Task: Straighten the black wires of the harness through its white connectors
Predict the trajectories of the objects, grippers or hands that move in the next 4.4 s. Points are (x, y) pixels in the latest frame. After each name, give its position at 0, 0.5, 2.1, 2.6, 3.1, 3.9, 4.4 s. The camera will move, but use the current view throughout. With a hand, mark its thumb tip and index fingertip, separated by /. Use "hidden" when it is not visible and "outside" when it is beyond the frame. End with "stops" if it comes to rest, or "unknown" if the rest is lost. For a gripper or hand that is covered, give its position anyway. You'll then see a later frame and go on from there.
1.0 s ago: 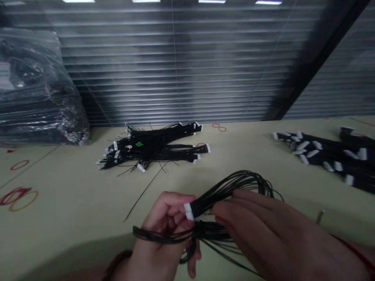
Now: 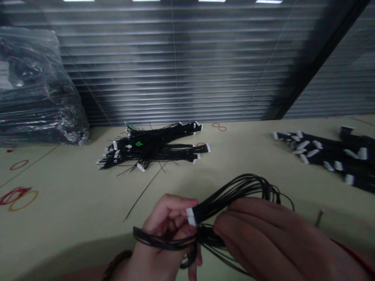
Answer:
black wire harness with white connectors: (205, 229) (205, 231) (204, 220) (205, 220) (207, 222) (209, 230) (208, 230)
left hand: (196, 222)/(195, 211) (197, 224)/(196, 213) (200, 211)/(193, 204) (200, 212)/(192, 203) (198, 217)/(193, 204) (200, 236)/(200, 217) (200, 232)/(200, 215)
right hand: (250, 251)/(226, 246) (251, 248)/(226, 248) (233, 233)/(225, 254) (318, 165)/(302, 199) unknown

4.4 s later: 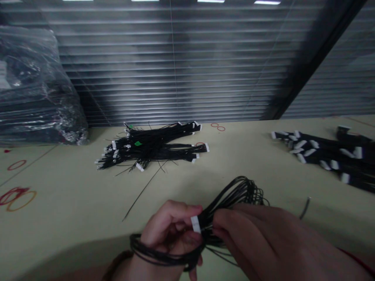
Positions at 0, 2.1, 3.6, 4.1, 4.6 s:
black wire harness with white connectors: (206, 226) (201, 212) (193, 193) (193, 199) (200, 218)
left hand: (198, 229)/(198, 212) (190, 208)/(183, 197) (181, 188)/(175, 180) (182, 194)/(179, 185) (190, 211)/(185, 199)
right hand: (236, 230)/(222, 244) (358, 144)/(297, 192) (261, 237)/(250, 248) (293, 114)/(288, 144) (256, 225)/(238, 234)

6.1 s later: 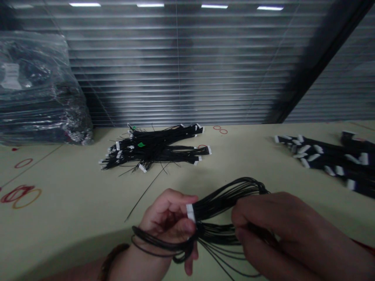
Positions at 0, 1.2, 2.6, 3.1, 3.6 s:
black wire harness with white connectors: (205, 228) (210, 229) hidden hidden outside
left hand: (193, 221)/(191, 201) (202, 234)/(202, 209) (208, 260)/(198, 152) unknown
right hand: (253, 231)/(257, 255) (210, 231)/(218, 231) unknown

